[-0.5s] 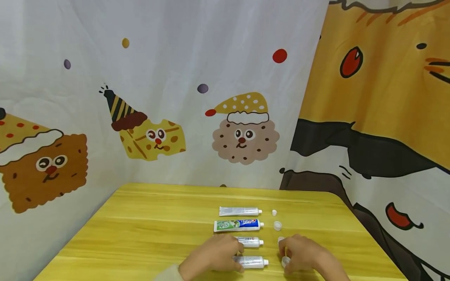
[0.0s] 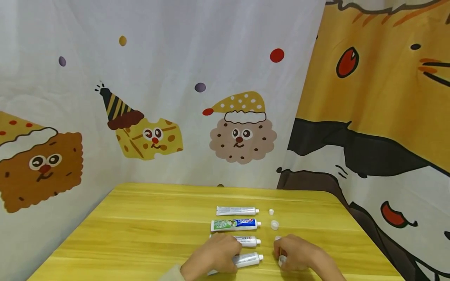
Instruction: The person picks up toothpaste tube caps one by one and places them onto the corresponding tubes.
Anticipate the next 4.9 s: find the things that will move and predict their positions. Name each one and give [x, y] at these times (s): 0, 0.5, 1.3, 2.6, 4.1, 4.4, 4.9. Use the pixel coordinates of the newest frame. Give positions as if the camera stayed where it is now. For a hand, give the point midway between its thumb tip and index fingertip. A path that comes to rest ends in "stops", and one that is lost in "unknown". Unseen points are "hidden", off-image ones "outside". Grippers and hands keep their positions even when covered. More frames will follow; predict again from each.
large silver-white toothpaste tube: [238, 261] [237, 254] [236, 235] [238, 231] stops
white toothpaste cap: [283, 261] [279, 240] [273, 224] [264, 221] stops
left hand: [235, 267] [235, 261] [233, 241] [237, 236] [243, 233] stops
right hand: [283, 265] [275, 245] [270, 227] [266, 224] [267, 221] [270, 214] [262, 228]

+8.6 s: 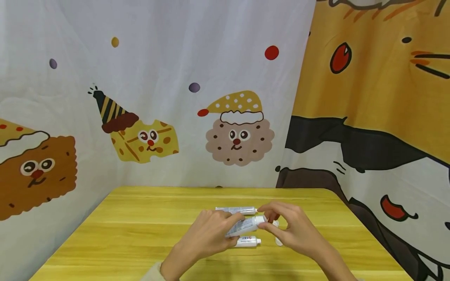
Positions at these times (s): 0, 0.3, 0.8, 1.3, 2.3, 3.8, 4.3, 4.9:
large silver-white toothpaste tube: [236, 229] [235, 228] [235, 228] [235, 229] [236, 228] [234, 264] stops
white toothpaste cap: [261, 221] [260, 221] [260, 221] [262, 222] [261, 220] [261, 264] stops
left hand: [240, 230] [240, 230] [239, 230] [241, 231] [244, 233] [237, 270] [240, 257] [245, 244]
right hand: [259, 221] [261, 219] [261, 224] [260, 225] [260, 224] [262, 267] [265, 254] [277, 238]

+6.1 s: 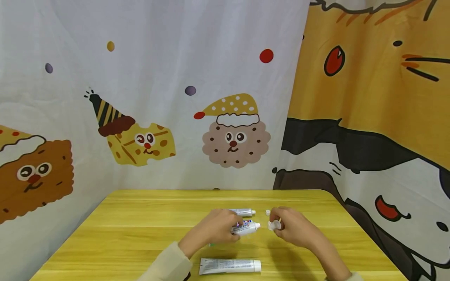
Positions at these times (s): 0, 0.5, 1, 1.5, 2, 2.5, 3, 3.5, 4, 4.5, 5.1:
white toothpaste cap: [276, 225] [269, 214] [264, 211] [259, 216] [257, 217] stops
right hand: [274, 229] [266, 219] [261, 214] [261, 219] [259, 221] [256, 221] stops

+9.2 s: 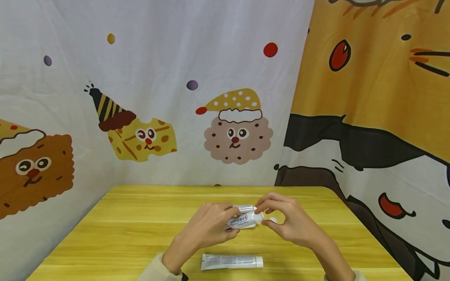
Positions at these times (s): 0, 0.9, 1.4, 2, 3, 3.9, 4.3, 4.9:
white toothpaste cap: [259, 216] [259, 216] [258, 215] [258, 216] [259, 217] [260, 215] [259, 214] [256, 227]
left hand: [240, 225] [240, 224] [240, 224] [240, 224] [240, 225] [240, 224] [234, 223] [232, 235]
right hand: [260, 221] [260, 219] [258, 217] [260, 219] [259, 221] [251, 220] [252, 219] [250, 231]

